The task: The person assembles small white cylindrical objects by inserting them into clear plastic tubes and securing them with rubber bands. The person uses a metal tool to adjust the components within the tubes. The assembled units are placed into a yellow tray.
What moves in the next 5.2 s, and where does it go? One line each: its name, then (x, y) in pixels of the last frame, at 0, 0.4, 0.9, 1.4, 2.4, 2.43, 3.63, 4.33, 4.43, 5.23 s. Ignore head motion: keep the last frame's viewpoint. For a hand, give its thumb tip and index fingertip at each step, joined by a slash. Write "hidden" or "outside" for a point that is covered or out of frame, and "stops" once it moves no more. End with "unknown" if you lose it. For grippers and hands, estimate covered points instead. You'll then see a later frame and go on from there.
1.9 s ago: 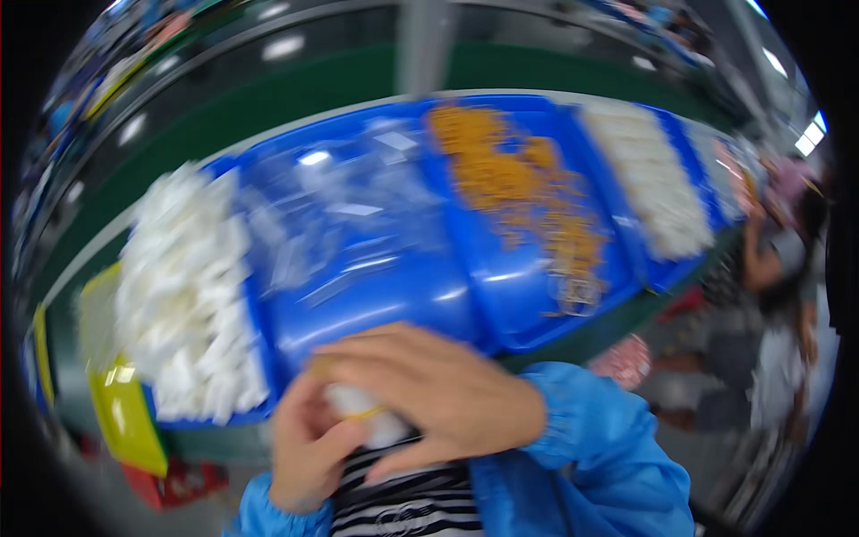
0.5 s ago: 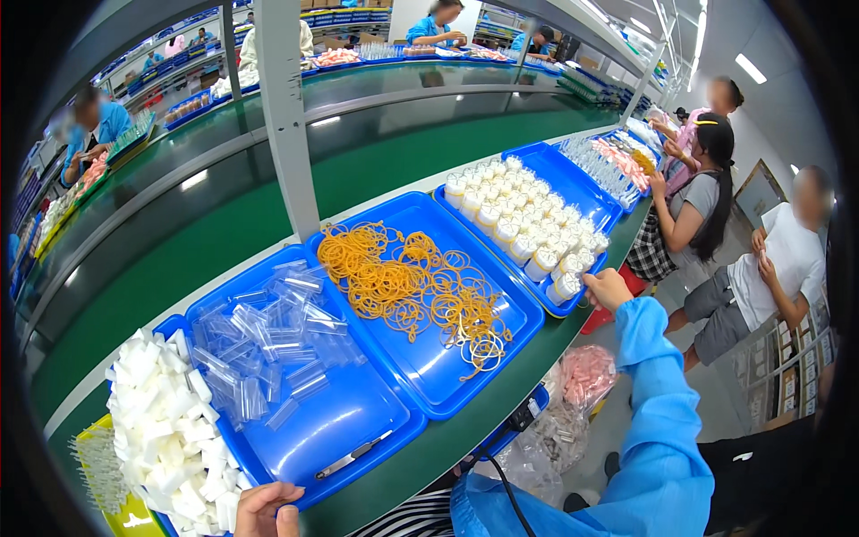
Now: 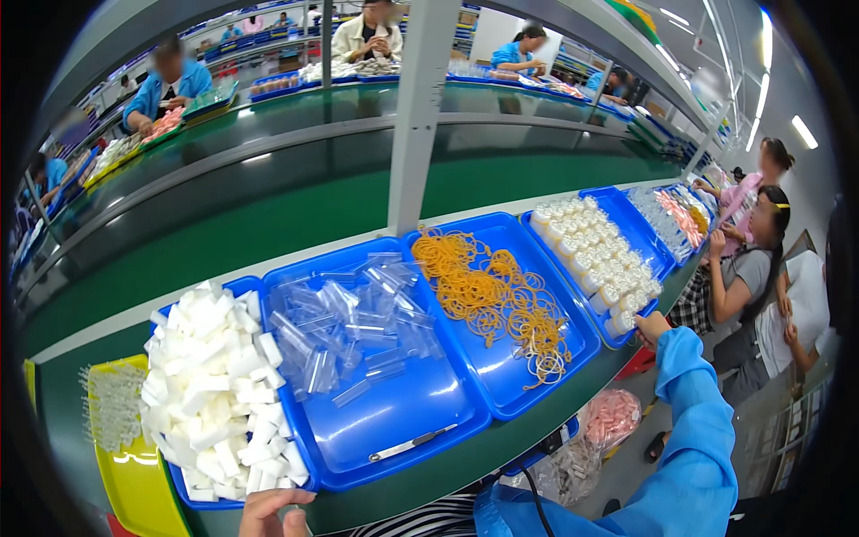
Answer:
blue tray of banded white bundles: (595, 268) (603, 253) (542, 182) (418, 141) (187, 269) stops
rubber-banded white foam bundle: (620, 324) (643, 294) hidden hidden hidden hidden hidden hidden hidden hidden
white pronged plastic holder: hidden hidden hidden hidden hidden hidden hidden (132, 467) (141, 485) (336, 494)
left hand: (295, 507)/(285, 491) (251, 496)/(243, 482) (249, 489)/(243, 479) (240, 502)/(229, 491) (150, 414)/(142, 401) (150, 414)/(143, 402) (186, 429)/(173, 419) (139, 479)/(125, 462) (152, 497)/(135, 483) (345, 513)/(339, 503)
right hand: (632, 319)/(637, 331) (659, 292)/(655, 294) (609, 215)/(606, 213) (440, 152)/(439, 159) (503, 293)/(503, 296) (500, 311)/(499, 313) (390, 425)/(381, 418) (375, 402)/(362, 396) (365, 411)/(348, 402) (317, 422)/(306, 399)

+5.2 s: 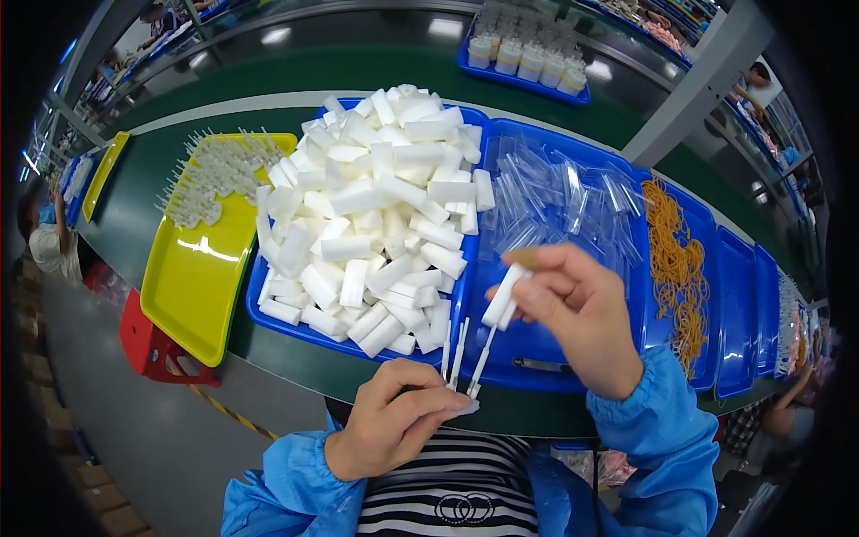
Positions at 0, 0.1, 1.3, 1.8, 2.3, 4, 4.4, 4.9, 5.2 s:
white pronged plastic holder: (460, 383) (457, 380) (441, 373) (476, 353) (453, 370) (440, 379) (388, 348) (426, 344) (393, 356)
white foam piece: (506, 297) (492, 337) (455, 362) (491, 346) (466, 358) hidden hidden hidden hidden
white foam piece: hidden hidden (474, 292) (535, 300) (520, 288) (455, 358) hidden hidden hidden
left hand: (448, 408)/(465, 396) (448, 404)/(463, 392) (430, 402)/(449, 396) (459, 395)/(485, 374) (443, 403)/(465, 389) (435, 401)/(430, 385) (393, 366)/(394, 360) (419, 374)/(439, 363) (391, 377)/(400, 371)
right hand: (515, 294)/(507, 262) (506, 324)/(495, 293) (484, 288)/(464, 246) (536, 303)/(522, 275) (564, 314)/(549, 283) (485, 334)/(461, 301) (404, 253)/(419, 226) (496, 285)/(486, 267) (480, 266)/(485, 237)

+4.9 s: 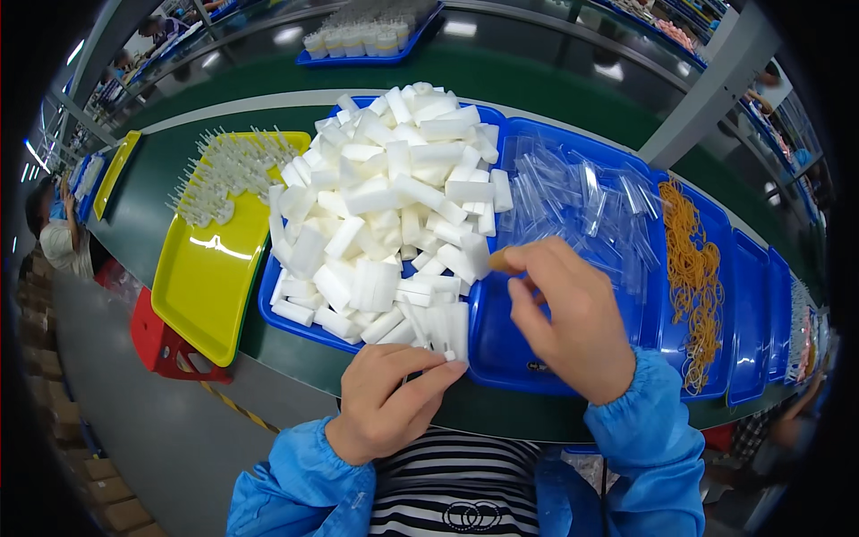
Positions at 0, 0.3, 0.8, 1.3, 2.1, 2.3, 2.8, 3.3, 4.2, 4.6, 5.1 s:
white pronged plastic holder: (443, 346) (409, 359) (444, 372) (459, 377) (428, 380) (433, 377) (449, 384) (457, 388) (357, 353) (410, 361) (500, 394)
white foam piece: (475, 255) (475, 255) (490, 250) (489, 338) (443, 365) (447, 362) hidden hidden hidden hidden hidden
white foam piece: hidden hidden (464, 270) (464, 270) (464, 270) (474, 274) (502, 285) (466, 373) hidden hidden hidden
left hand: (434, 377)/(455, 367) (406, 379)/(416, 375) (432, 404)/(451, 392) (443, 411)/(466, 394) (431, 407)/(429, 395) (430, 402)/(437, 393) (438, 420)/(462, 406) (448, 416)/(458, 402) (369, 371)/(359, 371) (416, 389)/(421, 387) (479, 428)/(511, 421)
right hand: (515, 289)/(506, 270) (500, 268)/(505, 239) (490, 253)/(486, 220) (500, 322)/(497, 290) (489, 297)/(470, 268) (479, 294)/(457, 261) (511, 293)/(502, 264) (477, 392)/(480, 341) (417, 291)/(394, 274) (480, 363)/(446, 333) (550, 317)/(542, 284)

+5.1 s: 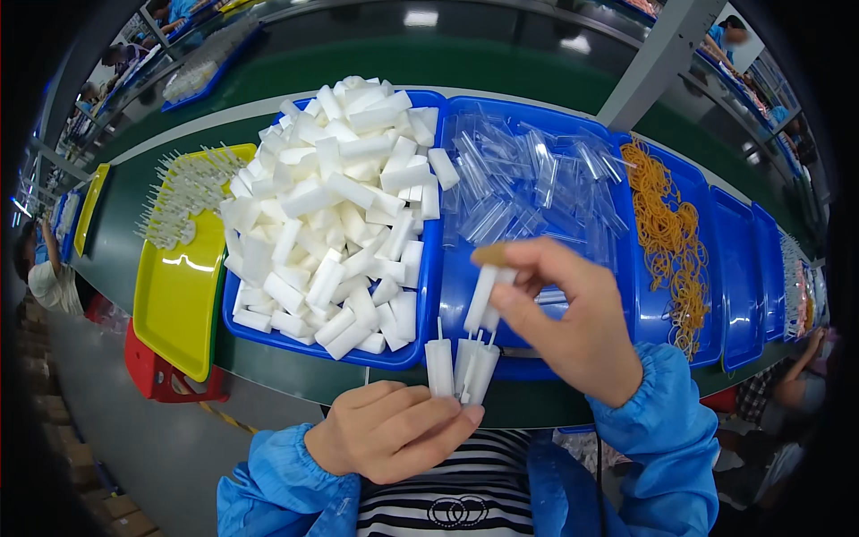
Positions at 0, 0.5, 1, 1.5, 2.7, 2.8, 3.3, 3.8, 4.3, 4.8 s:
white pronged plastic holder: (462, 385) (442, 371) (481, 370) (505, 372) (491, 360) (491, 358) (501, 356) (506, 361) (498, 362) (485, 359)
white foam piece: (487, 298) (451, 350) hidden hidden hidden hidden hidden hidden hidden hidden
clear plastic tube: (559, 295) (559, 295) (559, 295) (559, 295) (545, 340) (542, 336) (517, 354) (502, 357) hidden hidden
clear plastic tube: hidden hidden (559, 260) (559, 260) (559, 260) (559, 260) (559, 260) (559, 260) (560, 279) (561, 304)
left hand: (446, 422)/(475, 413) (431, 410)/(455, 393) (469, 405)/(453, 338) (496, 397)/(502, 355) (489, 382)/(493, 347) (492, 382)/(493, 348) (488, 392)/(488, 347) (493, 408)/(474, 352) (489, 393)/(497, 349) (479, 386)/(485, 349)
right hand: (499, 300)/(487, 264) (472, 354)/(465, 328) (509, 370)/(510, 334) (551, 370)/(560, 339) (533, 347)/(564, 306) (531, 345)/(559, 305) (540, 347)/(564, 301) (520, 395)/(537, 342) (565, 288)/(560, 255) (557, 324)/(566, 258)

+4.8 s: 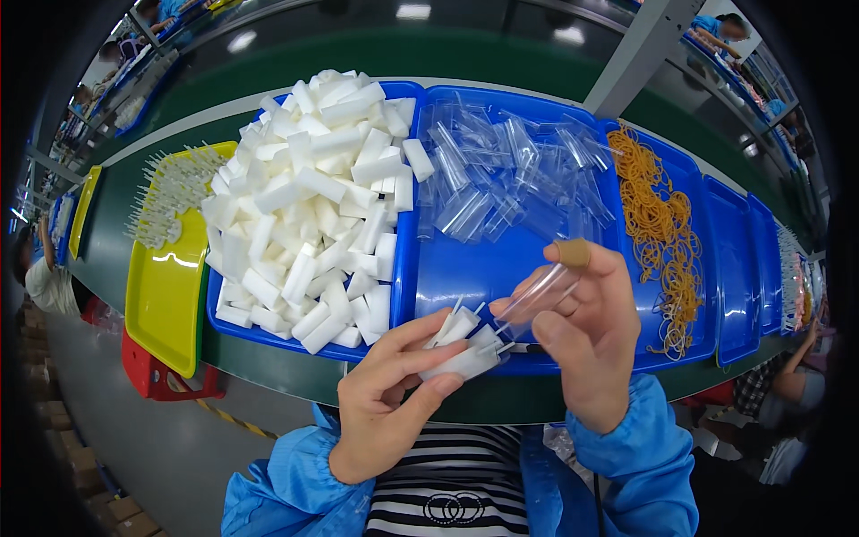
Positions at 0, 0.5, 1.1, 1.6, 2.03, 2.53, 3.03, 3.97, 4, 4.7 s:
white pronged plastic holder: (460, 353) (450, 351) (455, 352) (474, 364) (471, 369) (469, 358) (458, 352) (463, 354) (466, 353) (479, 360)
clear plastic tube: (537, 297) (505, 350) (495, 359) hidden hidden hidden hidden hidden hidden hidden
clear plastic tube: hidden hidden hidden hidden hidden hidden (525, 328) (496, 358) (494, 357) (486, 366)
left hand: (455, 381)/(460, 343) (450, 375)/(455, 340) (460, 386)/(462, 345) (457, 406)/(439, 372) (459, 398)/(463, 358) (458, 384)/(463, 345) (455, 376)/(456, 342) (459, 378)/(464, 344) (459, 379)/(462, 343) (461, 399)/(465, 346)
right hand: (534, 318)/(544, 248) (498, 368)/(524, 320) (497, 362)/(500, 333) (488, 392)/(515, 345) (484, 390)/(498, 352) (545, 278)/(538, 242) (514, 346)/(529, 284) (515, 358)/(522, 326) (521, 353)/(531, 319) (508, 388)/(523, 341)

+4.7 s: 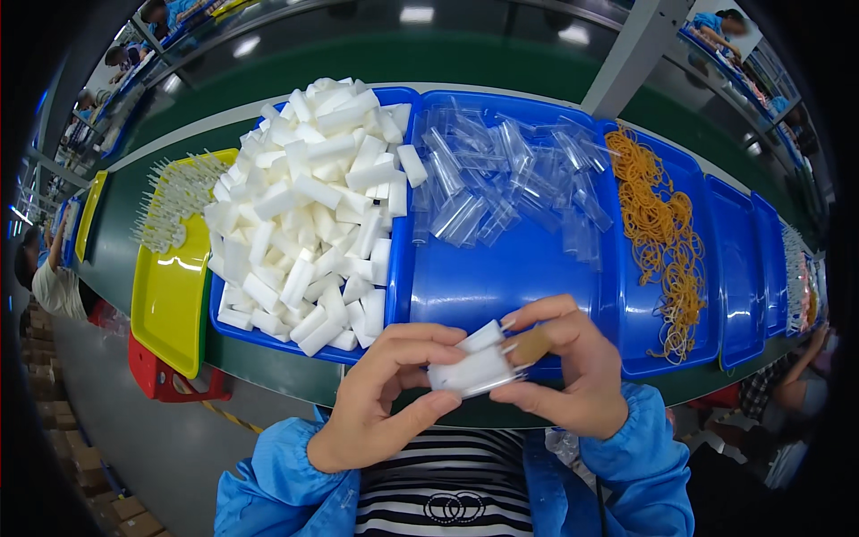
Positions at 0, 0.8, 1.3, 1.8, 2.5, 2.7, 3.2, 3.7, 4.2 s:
white pronged plastic holder: (470, 365) (452, 351) (453, 344) (454, 347) (456, 349) (460, 325) (487, 337) (457, 352) (416, 357)
clear plastic tube: hidden (541, 258) (524, 317) (518, 348) (501, 346) (490, 321) (495, 345) hidden hidden
clear plastic tube: hidden (459, 276) (459, 276) (459, 276) (459, 276) (459, 276) (459, 276) (459, 276) (466, 292)
left hand: (452, 403)/(455, 351) (448, 377)/(449, 342) (453, 369)/(450, 340) (458, 366)/(457, 340) (459, 375)/(460, 339) (468, 373)/(460, 309) (497, 405)/(477, 313) (444, 383)/(443, 337) (411, 385)/(408, 347)
right hand: (498, 393)/(514, 346) (535, 294)/(542, 255) (511, 342)/(538, 274) (496, 364)/(528, 311) (485, 369)/(507, 315) (486, 362)/(529, 276) (489, 368)/(507, 293) (490, 388)/(504, 303) (486, 304)/(478, 271)

